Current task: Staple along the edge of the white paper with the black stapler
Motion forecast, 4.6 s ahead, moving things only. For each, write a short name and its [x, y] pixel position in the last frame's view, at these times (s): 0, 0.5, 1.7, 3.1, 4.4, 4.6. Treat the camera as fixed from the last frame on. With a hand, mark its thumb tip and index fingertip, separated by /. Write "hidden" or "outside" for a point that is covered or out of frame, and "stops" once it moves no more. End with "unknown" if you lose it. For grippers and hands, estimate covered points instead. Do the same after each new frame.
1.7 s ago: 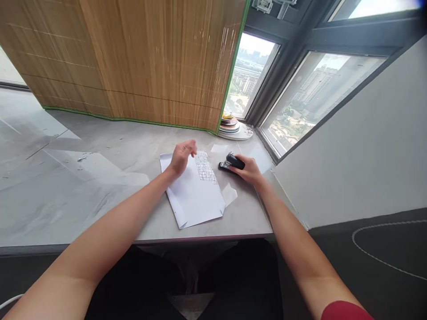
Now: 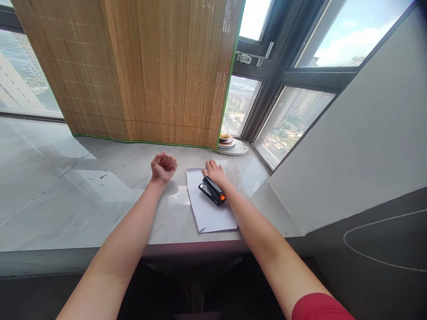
black stapler: [212, 191] [163, 190] [199, 191] [201, 184] [210, 169] [201, 183]
white paper sheets: [211, 202] [161, 203] [199, 202] stops
left hand: [164, 150]/[159, 165] [93, 150]/[114, 163] [170, 164]/[172, 162] [187, 170]/[194, 170] [186, 162]/[190, 162] [186, 158]/[190, 156]
right hand: [202, 170]/[207, 162] [160, 167]/[168, 158] [197, 169]/[201, 160] [211, 175]/[203, 176] [209, 175]/[208, 168] [202, 186]/[201, 178]

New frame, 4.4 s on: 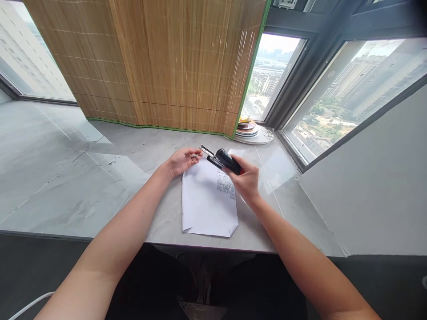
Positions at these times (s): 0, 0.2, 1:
black stapler: [225, 161] [213, 176] [212, 181]
small strip of staples: [193, 156] [195, 149] [215, 159]
left hand: [197, 152]/[201, 151] [197, 147]/[201, 144] [215, 172]/[219, 144]
right hand: [223, 168]/[222, 159] [213, 181]/[213, 171] [218, 170]/[212, 160]

